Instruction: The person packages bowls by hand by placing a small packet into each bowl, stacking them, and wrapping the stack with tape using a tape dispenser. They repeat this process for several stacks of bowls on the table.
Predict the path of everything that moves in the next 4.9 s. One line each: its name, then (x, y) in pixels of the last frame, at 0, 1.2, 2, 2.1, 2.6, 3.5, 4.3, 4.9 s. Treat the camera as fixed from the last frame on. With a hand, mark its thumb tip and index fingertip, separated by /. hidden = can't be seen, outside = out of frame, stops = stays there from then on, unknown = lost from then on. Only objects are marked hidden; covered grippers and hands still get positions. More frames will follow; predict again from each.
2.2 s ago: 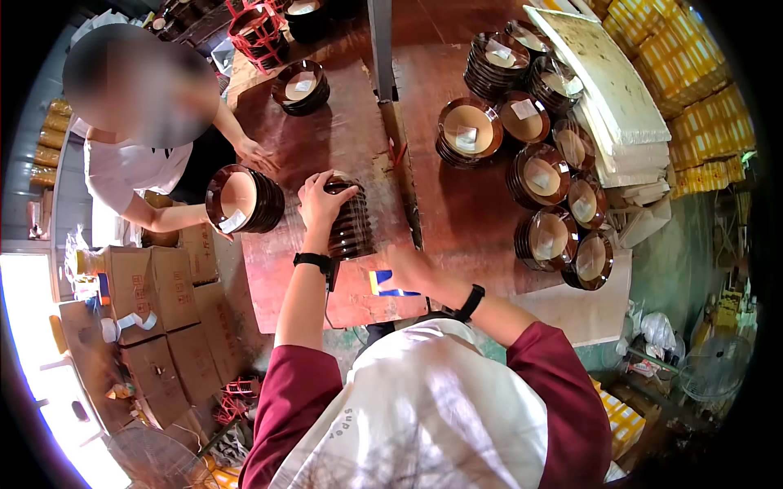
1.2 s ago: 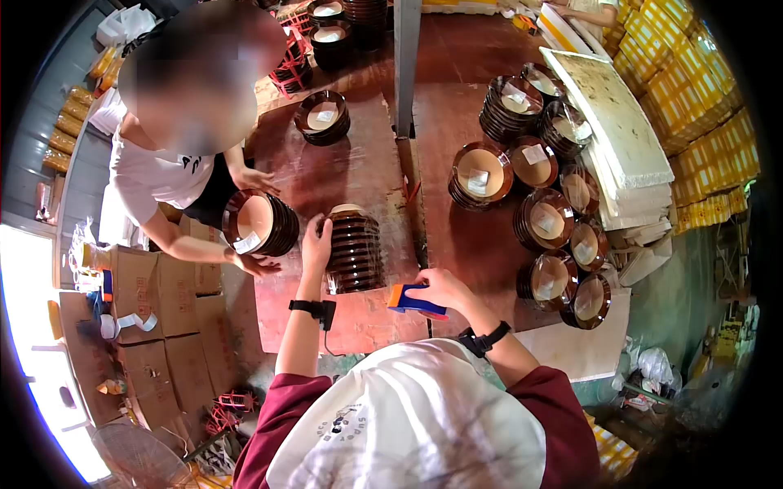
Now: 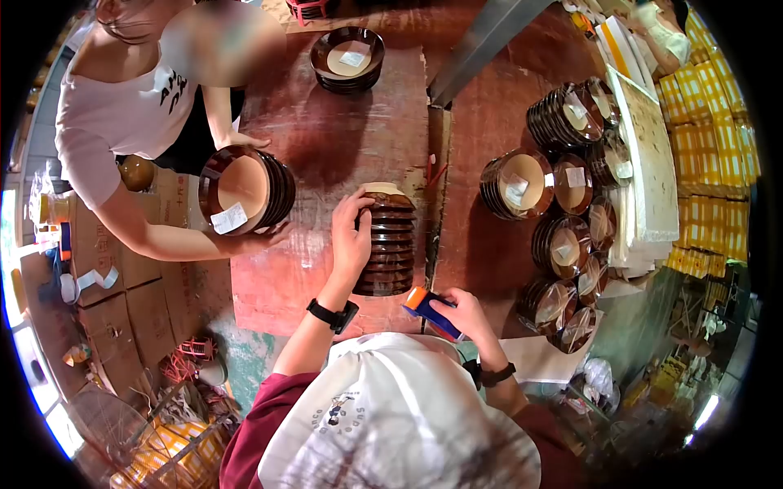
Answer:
stack of brown glazed bowls: (384, 241) (399, 240) (392, 243) (391, 242) (362, 242) (346, 241) (342, 240) (349, 251)
blue and orange tape dispenser: (432, 312) (467, 315) (465, 314) (462, 313) (455, 305) (391, 287) (466, 265) (467, 267)
left hand: (368, 213)/(372, 200) (449, 232)/(445, 209) (430, 232)/(423, 206) (420, 233)/(411, 204) (352, 216)/(323, 199) (330, 217)/(309, 197) (328, 218)/(308, 198) (322, 244)/(322, 230)
right hand: (434, 303)/(441, 298) (468, 303)/(473, 303) (464, 302)/(470, 302) (463, 302)/(469, 301) (469, 298)/(471, 296) (403, 284)/(377, 275) (462, 272)/(481, 260) (363, 251)/(388, 228)

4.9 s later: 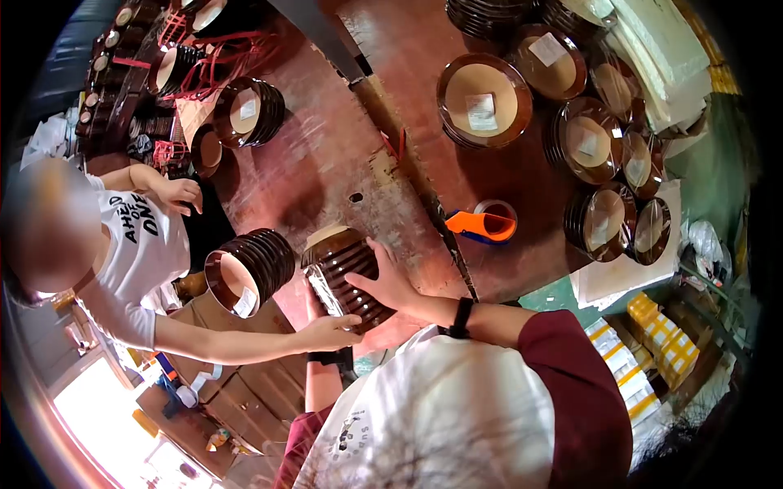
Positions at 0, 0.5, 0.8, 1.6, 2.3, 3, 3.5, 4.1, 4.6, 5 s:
stack of brown glazed bowls: (346, 278) (350, 277) (348, 278) (348, 282) (351, 286) (337, 306) (336, 304) (327, 294) (294, 253) (288, 225)
left hand: (318, 285)/(322, 266) (320, 296)/(330, 281) (311, 284)/(323, 269) (304, 276)/(319, 260) (303, 275)/(320, 260) (306, 272)/(328, 255) (310, 271)/(329, 254) (367, 280)/(391, 298) (279, 226)/(296, 212) (281, 215)/(297, 199)
right hand: (351, 276)/(370, 237) (367, 299)/(363, 254) (362, 299)/(356, 252) (362, 287)/(351, 258) (381, 275)/(376, 248) (352, 294)/(352, 251) (351, 283)/(353, 241) (360, 254)/(365, 221) (318, 184)/(302, 193) (314, 165)/(307, 166)

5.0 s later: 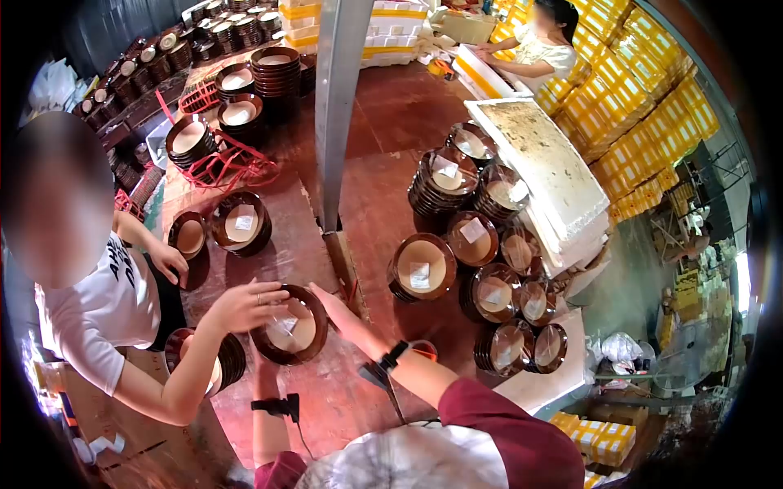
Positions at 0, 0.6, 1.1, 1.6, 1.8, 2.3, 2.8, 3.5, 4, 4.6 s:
stack of brown glazed bowls: (289, 325) (340, 272) (378, 203) (378, 196) (383, 194) (387, 194) (413, 171) stops
blue and orange tape dispenser: (421, 352) (421, 352) (421, 352) (421, 352) (421, 352) (421, 352) (421, 352) (421, 352) (397, 357) (410, 354)
left hand: (253, 321)/(268, 313) (285, 271)/(294, 254) (340, 208)/(354, 193) (339, 212)/(351, 201) (344, 208)/(356, 197) (344, 209)/(357, 202) (367, 271)/(369, 258) (297, 438)/(305, 433) (295, 481)/(300, 475) (201, 418)/(207, 409)
right hand: (307, 289)/(295, 288) (365, 234)/(352, 228) (391, 173)/(381, 174) (389, 164)/(389, 164) (391, 164)/(395, 168) (399, 161)/(399, 157) (513, 248)/(503, 249) (438, 402)/(435, 394) (407, 376)/(415, 367) (283, 382)/(280, 376)

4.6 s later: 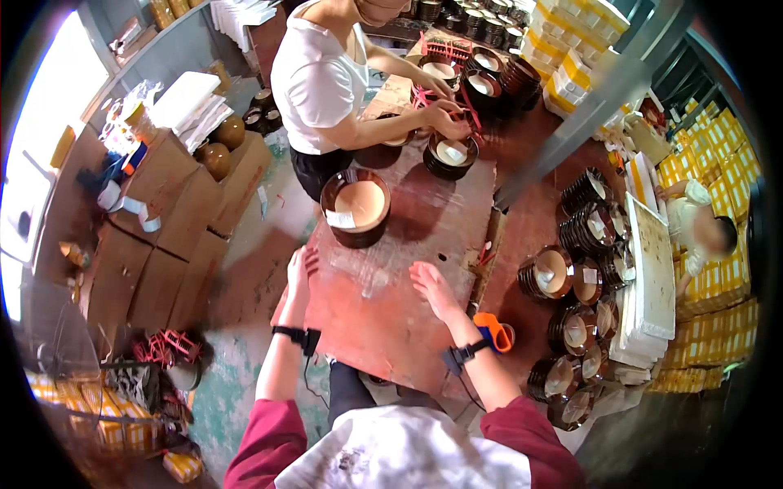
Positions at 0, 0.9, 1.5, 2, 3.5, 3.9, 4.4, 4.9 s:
blue and orange tape dispenser: (494, 331) (494, 331) (494, 331) (494, 331) (482, 362) (460, 376) (464, 382) (546, 360)
stack of brown glazed bowls: (356, 207) (395, 273) (420, 311) (432, 310) stops
left hand: (303, 248)/(312, 248) (355, 256)/(370, 251) (388, 290)/(400, 285) (389, 284)/(400, 275) (427, 345)/(430, 340) (446, 368)/(450, 350) (435, 356)/(436, 341) (307, 234)/(295, 228)
right hand: (423, 265)/(415, 264) (424, 276)/(415, 266) (450, 312)/(447, 299) (490, 291)/(468, 280) (487, 390)/(501, 370) (464, 408)/(475, 380) (476, 411)/(466, 395) (557, 382)/(551, 376)

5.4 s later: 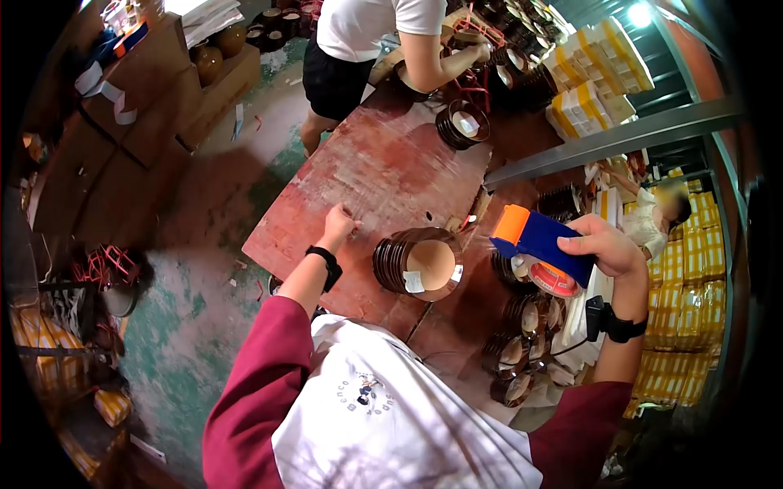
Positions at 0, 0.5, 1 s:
blue and orange tape dispenser: (542, 248) (545, 262) (545, 266)
left hand: (362, 222)/(351, 215) (376, 243)/(360, 228) (376, 243)/(359, 226)
right hand: (562, 244)/(552, 254) (563, 259)/(549, 267) (561, 267)/(547, 270)

